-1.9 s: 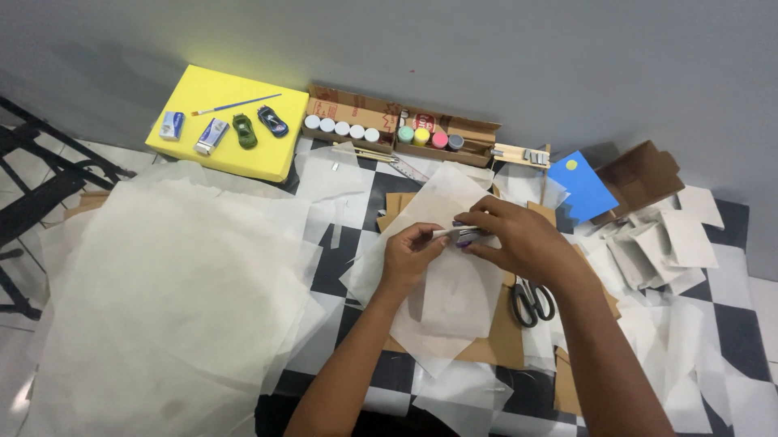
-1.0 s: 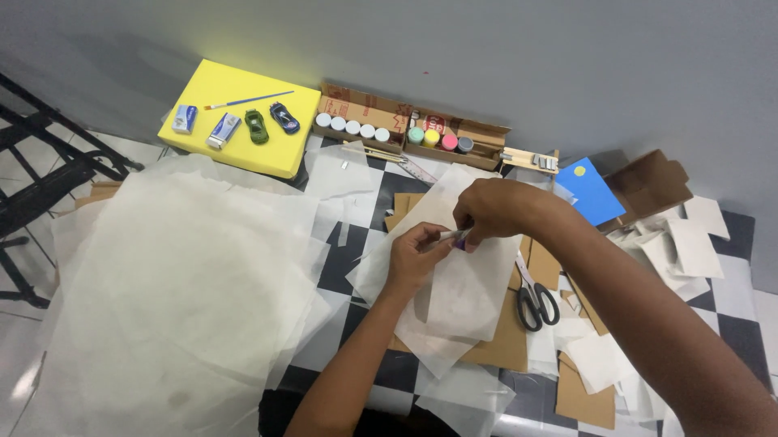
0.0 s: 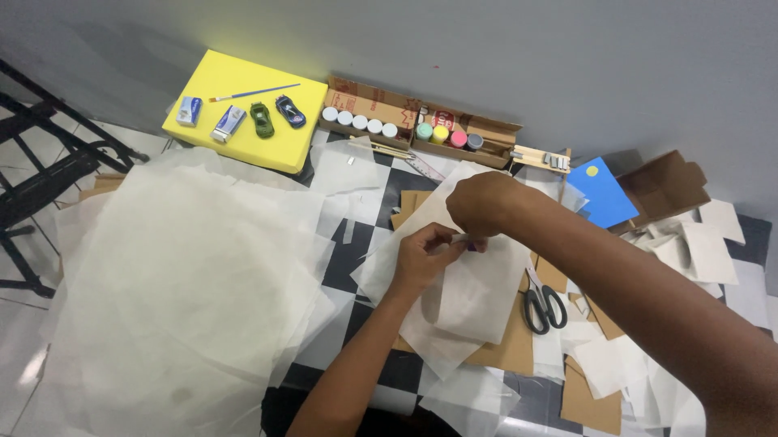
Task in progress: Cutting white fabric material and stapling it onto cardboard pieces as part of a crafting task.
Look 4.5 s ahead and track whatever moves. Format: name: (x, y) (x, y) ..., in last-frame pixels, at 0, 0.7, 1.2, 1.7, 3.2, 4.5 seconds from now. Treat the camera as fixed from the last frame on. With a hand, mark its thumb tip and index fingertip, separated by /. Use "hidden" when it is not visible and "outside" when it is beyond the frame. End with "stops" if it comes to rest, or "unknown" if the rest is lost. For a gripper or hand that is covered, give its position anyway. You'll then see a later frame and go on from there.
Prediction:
purple stapler: (470, 245) (473, 246) (475, 246) (477, 216) (480, 209) (550, 254)
left hand: (466, 244)/(459, 237) (465, 242)/(460, 237) (477, 257)/(461, 242) (476, 248)/(463, 236) (477, 254)/(449, 209) (475, 261)/(467, 232)
right hand: (483, 247)/(474, 234) (480, 245)/(471, 236) (483, 252)/(475, 236) (466, 251)/(462, 220) (475, 237)/(480, 231) (505, 261)/(528, 262)

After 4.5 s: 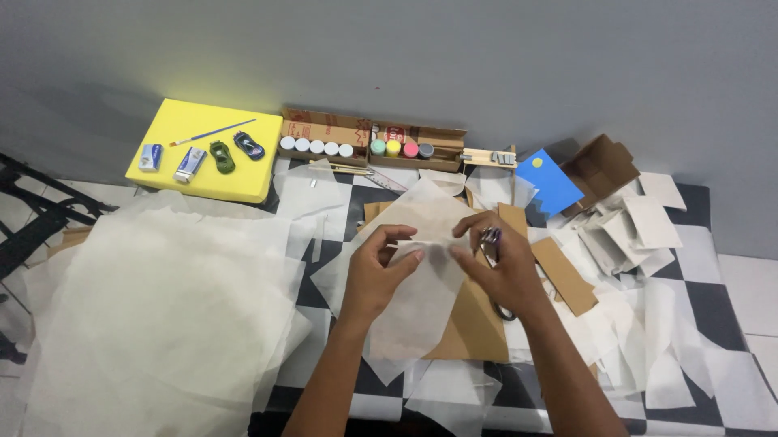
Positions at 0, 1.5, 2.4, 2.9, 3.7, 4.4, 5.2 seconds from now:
purple stapler: (489, 240) (493, 241) (501, 236) (485, 232) (483, 253) (475, 248) (448, 229)
cardboard piece wrapped in white fabric: (419, 285) (428, 293) (432, 291) (435, 291) (438, 295) (436, 296) (432, 288)
left hand: (424, 257)/(415, 232) (437, 263)/(441, 249) (449, 264)/(446, 251) (447, 267)/(447, 254) (448, 268)/(447, 257) (452, 273)/(445, 259) (442, 259)/(430, 242)
right hand: (451, 253)/(471, 250) (459, 268)/(481, 265) (464, 259)/(481, 244) (471, 249)/(467, 228) (468, 275)/(461, 248) (464, 271)/(458, 246) (436, 251)/(437, 239)

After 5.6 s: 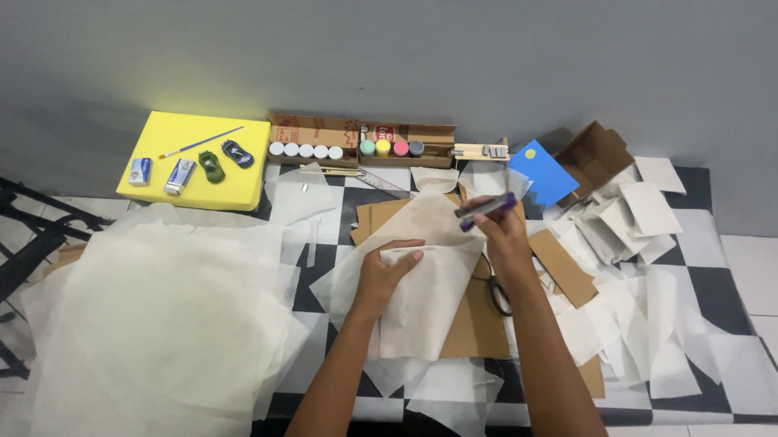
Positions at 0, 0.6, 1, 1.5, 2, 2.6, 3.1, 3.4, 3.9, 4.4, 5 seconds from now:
purple stapler: (486, 210) (487, 295) (501, 325) (504, 295) (510, 284) (530, 286) (540, 380) (523, 317) (493, 279) stops
cardboard piece wrapped in white fabric: (418, 291) (418, 294) (423, 296) (429, 280) (421, 278) (440, 278) (453, 308) (429, 308) (429, 306) (427, 305) (438, 280)
left hand: (423, 246)/(422, 236) (411, 243)/(414, 236) (405, 267)/(398, 251) (422, 289)/(418, 265) (418, 279)/(410, 260) (373, 302)/(348, 302) (426, 288)/(428, 297) (400, 302)/(392, 292) (432, 300)/(433, 289) (428, 294)/(433, 279) (432, 280)/(441, 266)
right hand: (472, 214)/(472, 201) (449, 300)/(470, 302) (476, 307)/(485, 319) (461, 292)/(475, 299) (460, 281)/(486, 295) (479, 283)/(506, 294) (493, 336)/(515, 359) (476, 314)/(497, 319) (455, 295)/(478, 294) (451, 294)/(475, 283) (456, 282)/(475, 274)

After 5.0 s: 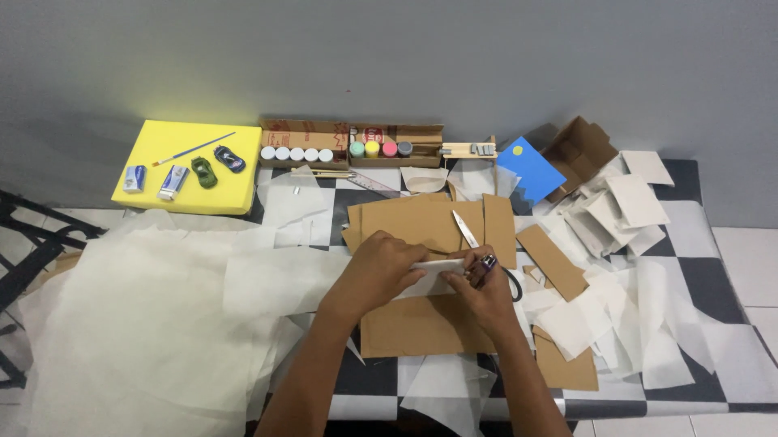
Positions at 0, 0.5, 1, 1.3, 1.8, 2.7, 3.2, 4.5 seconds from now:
purple stapler: (481, 269) (483, 279) (489, 262) (502, 251) (472, 249) (458, 262) (458, 260) (463, 257)
left hand: (418, 275)/(427, 260) (419, 284)/(424, 273) (429, 278)/(432, 265) (428, 273)/(432, 262) (429, 270)/(432, 258) (430, 270)/(434, 260) (431, 272)/(434, 262) (406, 274)/(408, 261)
right hand: (444, 277)/(463, 267) (446, 283)/(463, 275) (475, 271)/(480, 256) (499, 252)/(479, 239) (451, 261)/(453, 244) (444, 285)/(444, 246) (449, 284)/(449, 246) (452, 277)/(451, 257)

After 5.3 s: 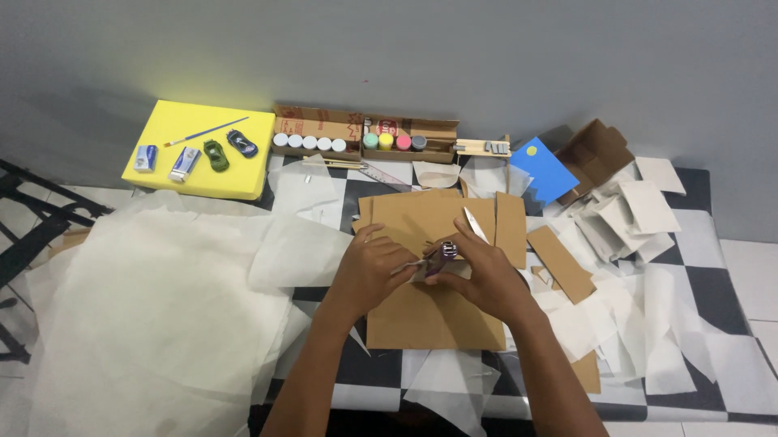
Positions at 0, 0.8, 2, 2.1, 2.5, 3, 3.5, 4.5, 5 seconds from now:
purple stapler: (441, 257) (443, 252) (487, 273) (484, 278) (468, 277) (478, 264) (501, 255) (466, 255) hidden
cardboard piece wrapped in white fabric: (417, 269) (415, 268) (423, 238) (425, 233) (419, 256) (416, 258) (417, 257) (386, 217) (435, 270)
left hand: (414, 269)/(413, 266) (415, 275)/(418, 257) (403, 215)/(403, 226) (401, 211)/(401, 220) (407, 238)/(406, 239) (407, 238)/(406, 238) (409, 245)/(401, 243) (358, 230)/(341, 249) (420, 285)/(430, 291)
right hand: (434, 283)/(435, 256) (442, 275)/(440, 250) (455, 291)/(472, 270) (449, 292)/(466, 272) (445, 294)/(469, 264) (452, 292)/(489, 260) (460, 291)/(498, 261) (449, 290)/(456, 266) (468, 289)/(486, 253)

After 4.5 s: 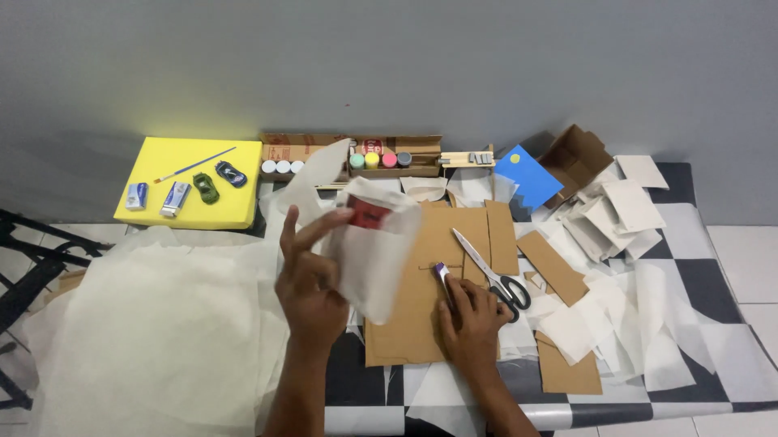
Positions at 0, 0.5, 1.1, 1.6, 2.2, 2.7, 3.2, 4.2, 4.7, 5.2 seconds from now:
purple stapler: (444, 283) hidden hidden (444, 266) stops
cardboard piece wrapped in white fabric: (371, 243) (428, 285) (428, 282) (412, 287) (423, 275) (418, 269) (419, 264) (417, 275) (422, 269) (415, 255)
black-handled scissors: (494, 277) (494, 277) (494, 277) (490, 276) (523, 277) (502, 340) (487, 359) (470, 354) (478, 359) (492, 359)
left hand: (346, 257)/(329, 279) (414, 301)/(424, 306) (412, 313)/(436, 296) (408, 333)/(408, 316) (422, 317)/(397, 305) (417, 305)/(409, 303) (421, 306)/(414, 294) (410, 308)/(407, 286) (415, 303)/(417, 288) (397, 279)/(395, 263)
right hand: (443, 303)/(449, 278) (462, 301)/(477, 263) (450, 298)/(470, 273) (494, 296)/(504, 281) (530, 295)/(516, 296) (513, 367)/(492, 339) (540, 381)/(481, 383) (501, 370)/(453, 367) (522, 361)/(466, 376) (491, 409)/(485, 349)

